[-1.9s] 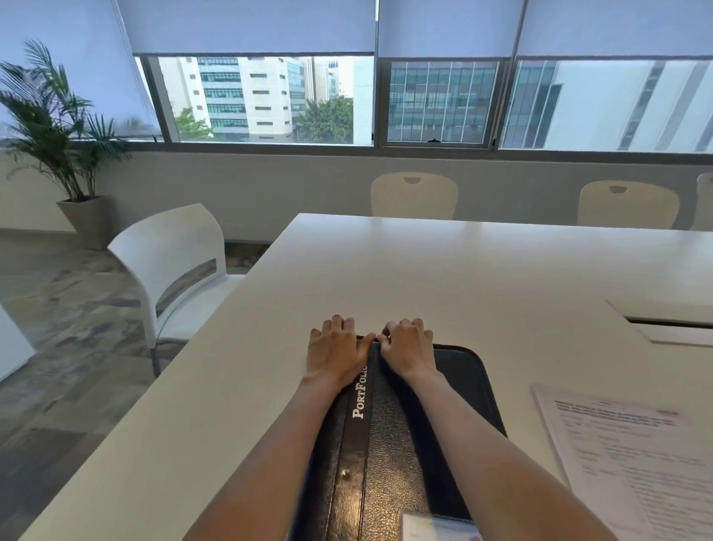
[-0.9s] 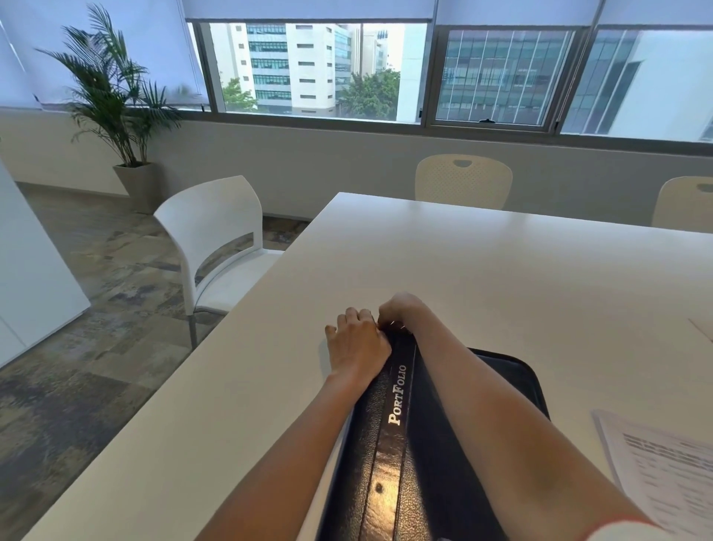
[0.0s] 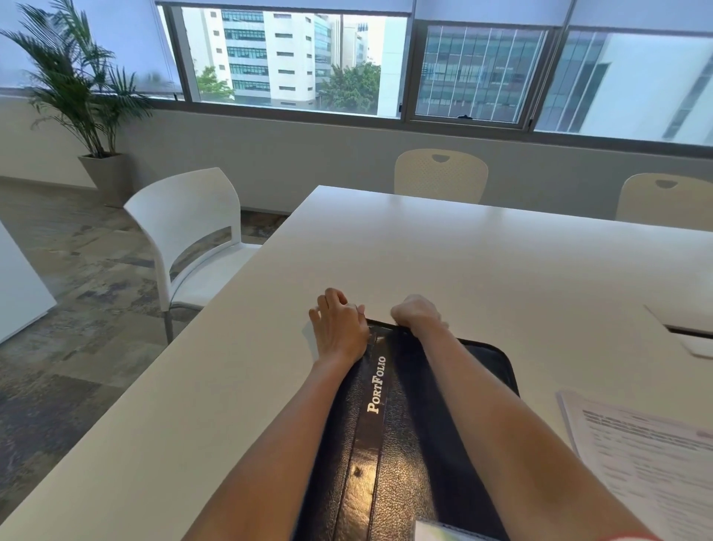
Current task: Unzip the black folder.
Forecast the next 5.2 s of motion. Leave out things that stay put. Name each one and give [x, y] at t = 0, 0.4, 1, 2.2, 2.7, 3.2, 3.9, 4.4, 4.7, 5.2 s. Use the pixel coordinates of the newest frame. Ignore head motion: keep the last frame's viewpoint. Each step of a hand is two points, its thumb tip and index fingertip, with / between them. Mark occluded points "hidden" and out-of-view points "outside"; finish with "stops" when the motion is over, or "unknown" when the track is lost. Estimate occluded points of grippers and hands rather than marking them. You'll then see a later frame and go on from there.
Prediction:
black zippered portfolio folder: [414, 452] [423, 453] [425, 445] [427, 429] [424, 441] [426, 444] [424, 457] [423, 461] [425, 465] [426, 458]
left hand: [357, 306]/[349, 316] [350, 305]/[343, 315] [468, 331]/[452, 334] [479, 330]/[468, 332] [475, 326]/[460, 329] [494, 341]/[486, 329] [537, 386]/[515, 390] [535, 384]/[510, 388] [562, 425]/[532, 429] [559, 440]/[534, 453]
right hand: [401, 316]/[401, 317] [499, 341]/[496, 342] [499, 349]/[481, 345] [502, 343]/[491, 342] [524, 395]/[513, 391] [533, 411]/[525, 412] [529, 429]/[531, 435] [548, 527]/[548, 530] [557, 519]/[554, 522] [549, 468]/[535, 467]

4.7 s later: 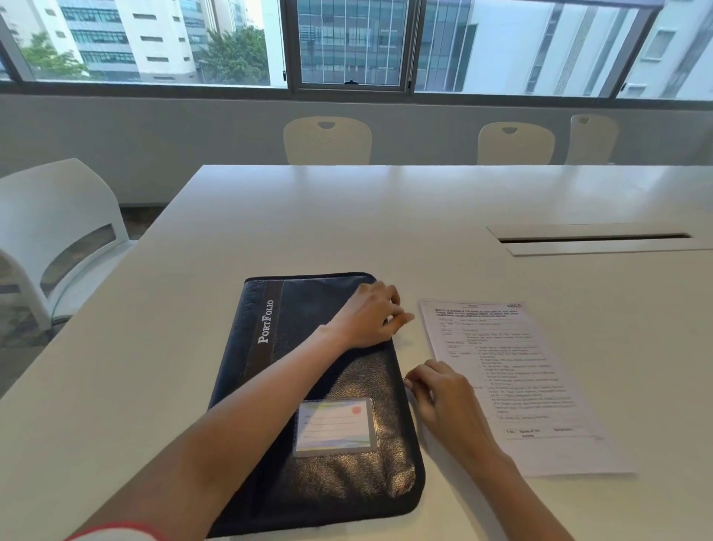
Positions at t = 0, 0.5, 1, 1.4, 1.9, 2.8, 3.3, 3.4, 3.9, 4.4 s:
black zippered portfolio folder: [315, 377] [314, 372] [313, 371] [315, 363] [319, 365] [320, 363] [321, 369] stops
left hand: [411, 319]/[395, 330] [407, 330]/[395, 345] [405, 328]/[390, 343] [401, 320]/[387, 334] [446, 394]/[420, 404] [447, 373]/[423, 394] [452, 391]/[431, 409] [452, 387]/[431, 406] [454, 374]/[434, 391] [422, 389]/[411, 384]
right hand: [407, 381]/[406, 384] [402, 351]/[394, 354] [411, 394]/[412, 397] [435, 441]/[435, 445] [438, 433]/[436, 438] [444, 431]/[443, 441] [447, 426]/[447, 444] [445, 447]/[443, 458] [379, 505]/[375, 508] [390, 459]/[391, 459]

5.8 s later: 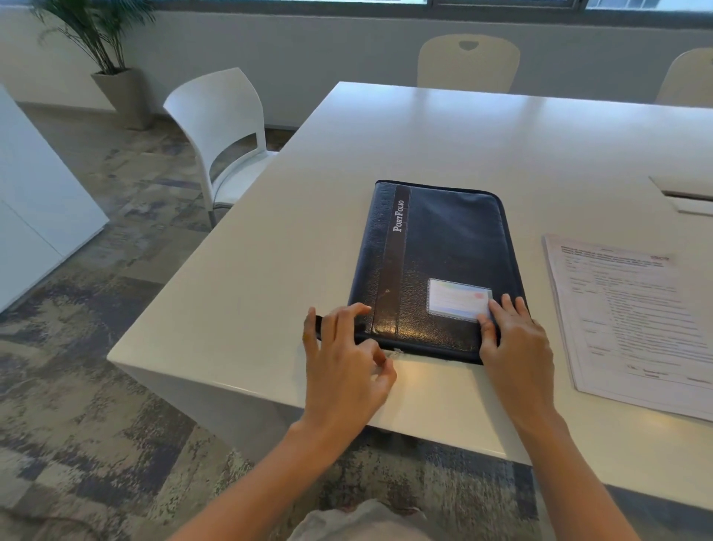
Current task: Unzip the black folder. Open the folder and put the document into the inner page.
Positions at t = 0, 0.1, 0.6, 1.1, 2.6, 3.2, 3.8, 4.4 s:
black zippered portfolio folder: [435, 262] [435, 263] [434, 263] [441, 268] [353, 259] stops
printed paper document: [635, 318] [635, 318] [635, 318] [635, 318] [635, 318] [635, 318] [635, 318] [646, 328]
left hand: [384, 366]/[373, 369] [365, 362]/[354, 364] [316, 347]/[304, 344] [377, 285]/[363, 264] [205, 221]/[197, 219] [284, 238]/[262, 208] [506, 289]/[486, 255] [574, 335]/[553, 282]
right hand: [486, 321]/[497, 303] [488, 322]/[496, 303] [484, 323]/[497, 303] [507, 297]/[528, 281] [241, 271]/[234, 249] [333, 276]/[355, 251] [545, 291]/[562, 272] [687, 304]/outside

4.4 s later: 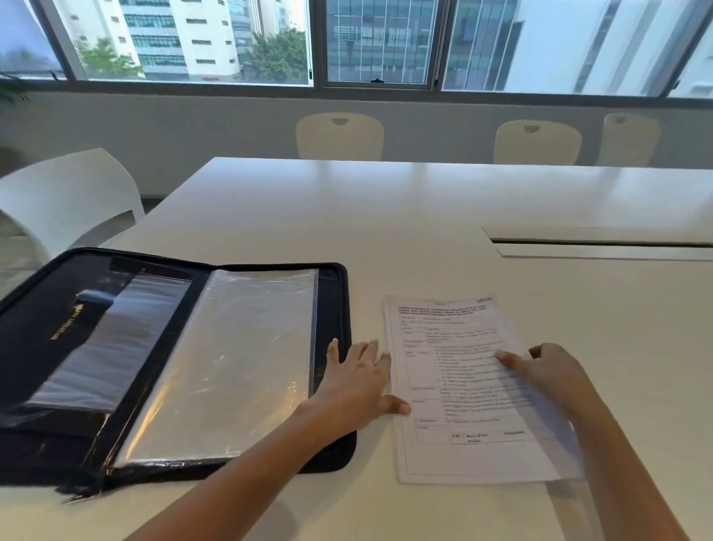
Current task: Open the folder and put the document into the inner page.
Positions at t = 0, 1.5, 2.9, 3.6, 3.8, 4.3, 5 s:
black zippered portfolio folder: [167, 363] [167, 363] [166, 360] [194, 348] [201, 340] [196, 341] [210, 339]
printed paper document: [468, 385] [487, 252] [488, 246] [439, 254] [423, 261] [398, 281] [435, 287]
left hand: [406, 406]/[388, 348] [412, 257]/[430, 255] [354, 297]/[308, 281] [364, 373]/[355, 334] [345, 418]/[352, 368] [287, 469]/[314, 413] [298, 356]/[297, 364]
right hand: [497, 353]/[528, 375] [510, 295]/[499, 268] [514, 297]/[522, 279] [468, 301]/[476, 283] [453, 307]/[462, 289] [433, 329]/[444, 313] [467, 334]/[479, 315]

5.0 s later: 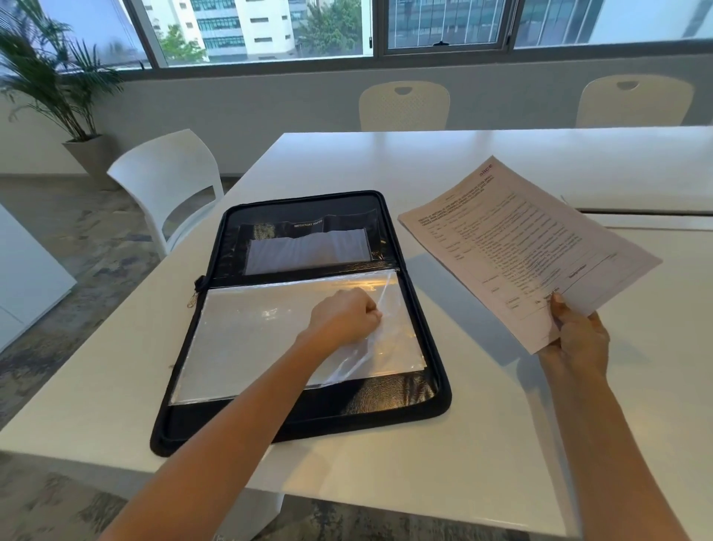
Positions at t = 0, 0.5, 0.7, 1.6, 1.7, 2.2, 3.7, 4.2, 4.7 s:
printed paper document: [521, 248] [515, 262] [529, 261] [504, 273] [497, 286] [507, 311] [484, 294] [406, 312] [348, 322]
left hand: [379, 310]/[377, 318] [378, 298]/[375, 310] [380, 301]/[375, 313] [392, 310]/[385, 313] [399, 306]/[384, 315] [384, 284]/[377, 287] [399, 353]/[406, 343] [418, 360]/[419, 354] [421, 355]/[422, 349]
right hand: [550, 297]/[564, 279] [569, 282]/[570, 263] [579, 282]/[580, 265] [564, 285]/[568, 265] [561, 291]/[564, 274] [576, 323]/[573, 311] [543, 289]/[531, 285] [465, 299]/[460, 293] [431, 289]/[434, 291]

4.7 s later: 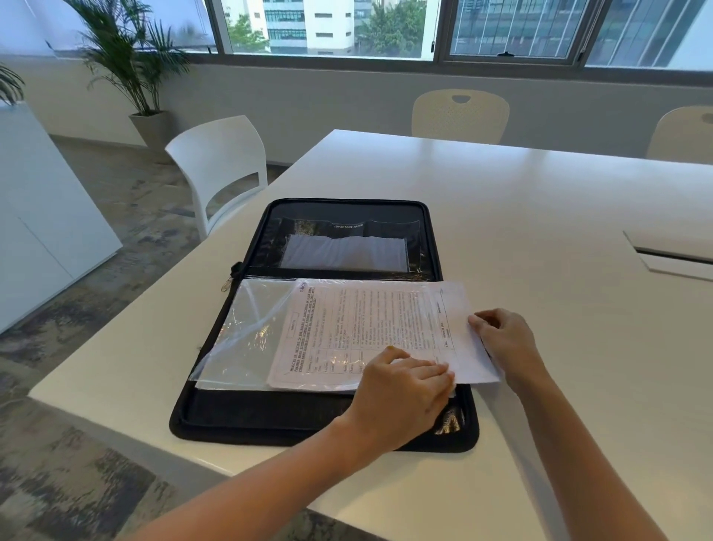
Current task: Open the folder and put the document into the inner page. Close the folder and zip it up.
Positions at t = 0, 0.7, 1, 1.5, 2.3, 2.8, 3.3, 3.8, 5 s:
black zippered portfolio folder: [334, 288] [329, 288] [330, 289] [328, 291] [338, 299] [331, 299] [320, 300] [325, 307] [320, 307]
printed paper document: [377, 332] [314, 333] [311, 336] [312, 337] [332, 334] [350, 331] [359, 326] [383, 319] [363, 323]
left hand: [452, 384]/[453, 377] [451, 379]/[449, 381] [451, 384]/[449, 387] [455, 405]/[468, 405] [361, 334]/[368, 312] [385, 365]/[388, 323] [407, 357]/[398, 317] [378, 315]/[361, 278] [292, 141]/[314, 169]
right hand: [469, 314]/[471, 315] [420, 314]/[412, 325] [421, 327]/[423, 326] [443, 367]/[445, 361] [493, 365]/[490, 362] [475, 337]/[497, 331] [465, 341]/[487, 321] [474, 307]/[484, 292] [371, 189]/[367, 192]

